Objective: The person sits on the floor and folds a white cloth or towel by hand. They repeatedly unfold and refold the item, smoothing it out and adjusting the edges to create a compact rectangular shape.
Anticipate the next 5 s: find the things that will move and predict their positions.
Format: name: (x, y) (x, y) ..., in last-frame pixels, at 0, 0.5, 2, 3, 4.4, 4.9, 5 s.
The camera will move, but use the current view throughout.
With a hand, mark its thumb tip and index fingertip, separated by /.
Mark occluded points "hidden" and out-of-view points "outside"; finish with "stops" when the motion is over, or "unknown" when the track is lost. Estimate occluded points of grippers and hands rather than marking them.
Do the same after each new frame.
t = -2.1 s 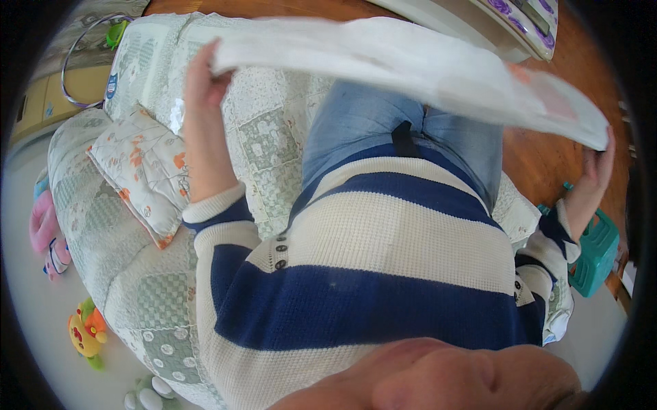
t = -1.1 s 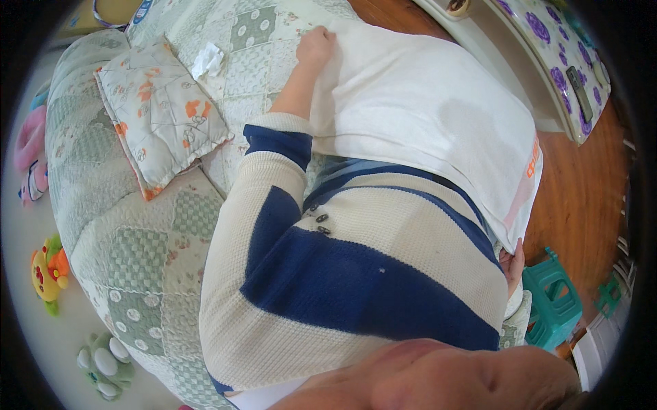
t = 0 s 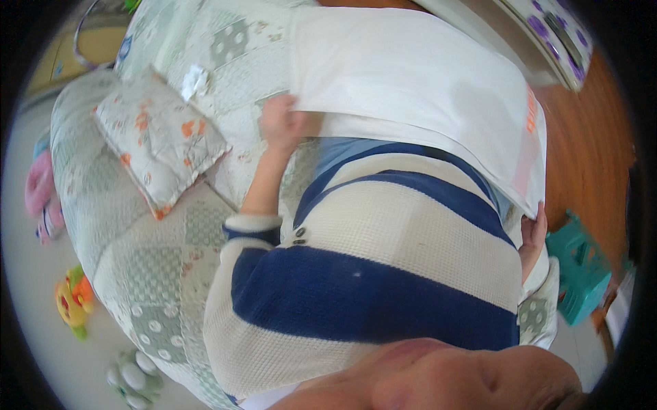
white towel with orange lettering: (421, 82) (437, 91) (421, 93) hidden (437, 73) outside outside
left hand: (298, 114)/(298, 104) (335, 116)/(341, 104) (310, 23)/(296, 21) outside (231, 70)/(232, 63) unknown
right hand: (539, 203)/(533, 196) (516, 200)/(527, 190) (525, 93)/(521, 94) unknown

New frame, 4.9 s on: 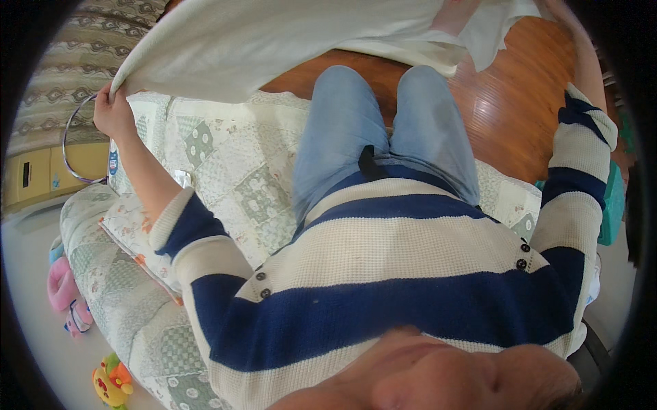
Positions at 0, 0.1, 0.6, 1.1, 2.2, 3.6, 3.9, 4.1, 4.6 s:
white towel with orange lettering: (293, 29) (298, 30) (341, 47) (357, 127) (367, 117) (315, 54) (315, 31) (332, 82) (353, 113)
left hand: (120, 82)/(115, 82) (122, 79)/(116, 79) (142, 139)/(136, 134) (249, 217)/(254, 218) (262, 84)/(267, 77) (163, 98)/(171, 90) (152, 100)/(161, 90) (210, 157)/(210, 146) (247, 177)/(253, 174)

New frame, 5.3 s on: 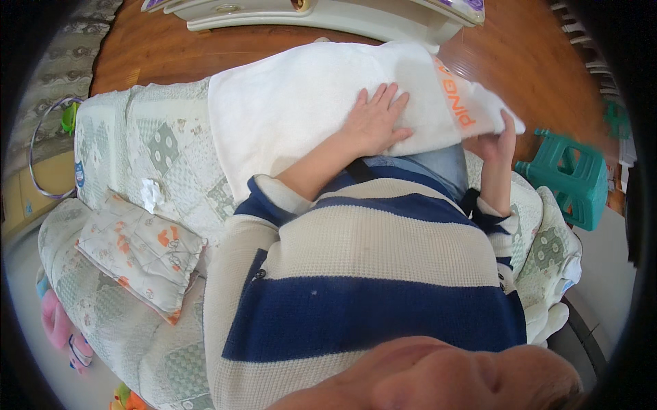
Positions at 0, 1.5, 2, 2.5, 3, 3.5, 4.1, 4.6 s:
white towel with orange lettering: (344, 97) (310, 106) (312, 104) (306, 106) (301, 66) (340, 84) (348, 95) (348, 91)
left hand: (406, 130)/(403, 95) (381, 158)/(385, 126) (326, 164)/(316, 127) (243, 195)/(258, 197) (186, 96)/(191, 91) (233, 124)/(235, 113) (242, 133)/(247, 123) (222, 119)/(228, 108)
right hand: (500, 109)/(493, 99) (381, 94)/(392, 75) (384, 91)/(378, 97) (389, 93)/(377, 94) (396, 14)/(381, 14) (450, 105)/(443, 99) (370, 121)/(357, 96) (364, 126)/(356, 101)

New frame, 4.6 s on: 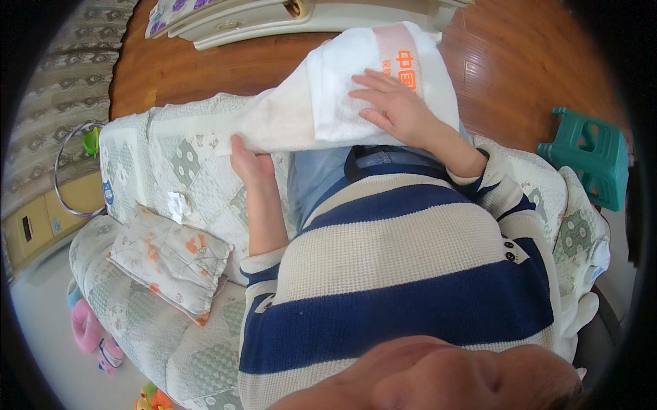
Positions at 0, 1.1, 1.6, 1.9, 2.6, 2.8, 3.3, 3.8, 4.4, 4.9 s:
white towel with orange lettering: (347, 90) (401, 70) (403, 79) (404, 81) (405, 83) (406, 81) (405, 80) (408, 83) (414, 87) (218, 68)
left hand: (233, 133)/(239, 121) (417, 132)/(438, 103) (354, 137)/(374, 115) (355, 134)/(377, 120) (416, 55)/(421, 42) (423, 43)/(426, 39) (412, 36)/(409, 57) (369, 34)/(381, 49) (385, 82)/(391, 81) (201, 108)/(186, 103)
right hand: (365, 122)/(355, 99) (454, 86)/(443, 84) (457, 101)/(457, 98) (423, 34)/(421, 12) (405, 84)/(404, 55) (412, 86)/(410, 55) (418, 78)/(414, 52) (430, 74)/(435, 47) (445, 73)/(447, 65) outside/(254, 11)

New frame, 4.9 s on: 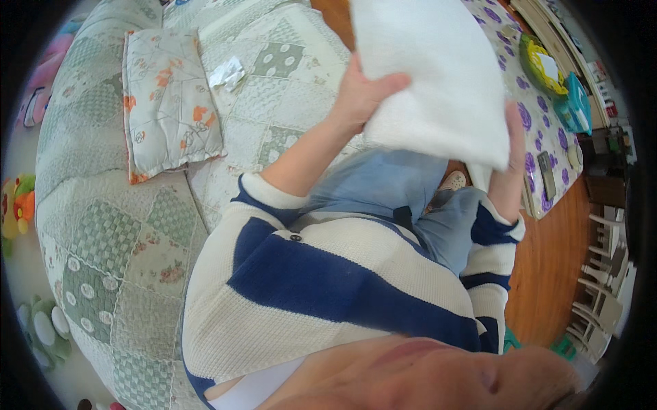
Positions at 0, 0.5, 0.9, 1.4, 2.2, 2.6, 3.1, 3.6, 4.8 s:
white towel with orange lettering: (433, 80) (323, 99) (323, 95) (329, 102) (332, 102) (329, 103) (327, 100) (323, 98) (327, 91)
left hand: (405, 81)/(388, 55) (315, 131)/(294, 125) (367, 128)/(367, 104) (312, 47)/(314, 39) (324, 47)/(324, 31) (330, 66)/(322, 46) (347, 81)/(338, 57) (331, 85)/(326, 63) (335, 120)/(335, 96)
right hand: (507, 103)/(481, 90) (377, 117)/(371, 122) (371, 120)/(373, 118) (369, 120)/(367, 122) (365, 125)/(364, 124) (366, 125)/(364, 128) (382, 123)/(404, 105) (351, 133)/(362, 100) (365, 138)/(377, 116)

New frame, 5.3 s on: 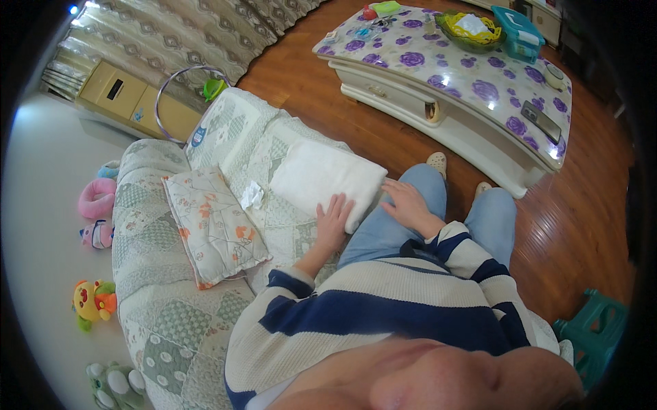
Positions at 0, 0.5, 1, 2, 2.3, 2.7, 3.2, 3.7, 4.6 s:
white towel with orange lettering: (326, 182) (316, 142) (371, 159) (408, 213) (413, 213) (420, 203) (419, 199) (418, 201) (417, 207)
left hand: (346, 226)/(351, 203) (306, 157)/(297, 143) (312, 164)/(314, 117) (352, 247)/(367, 224) (416, 168)/(414, 144) (449, 239)/(458, 220) (450, 242)/(450, 235) (449, 236)/(452, 229) (499, 206)/(497, 191)
right hand: (385, 204)/(385, 186) (405, 189)/(406, 174) (411, 183)/(422, 134) (437, 258)/(441, 238) (441, 262)/(445, 241) (484, 208)/(491, 181) (409, 181)/(408, 161) (446, 183)/(440, 198) (434, 149)/(449, 122)

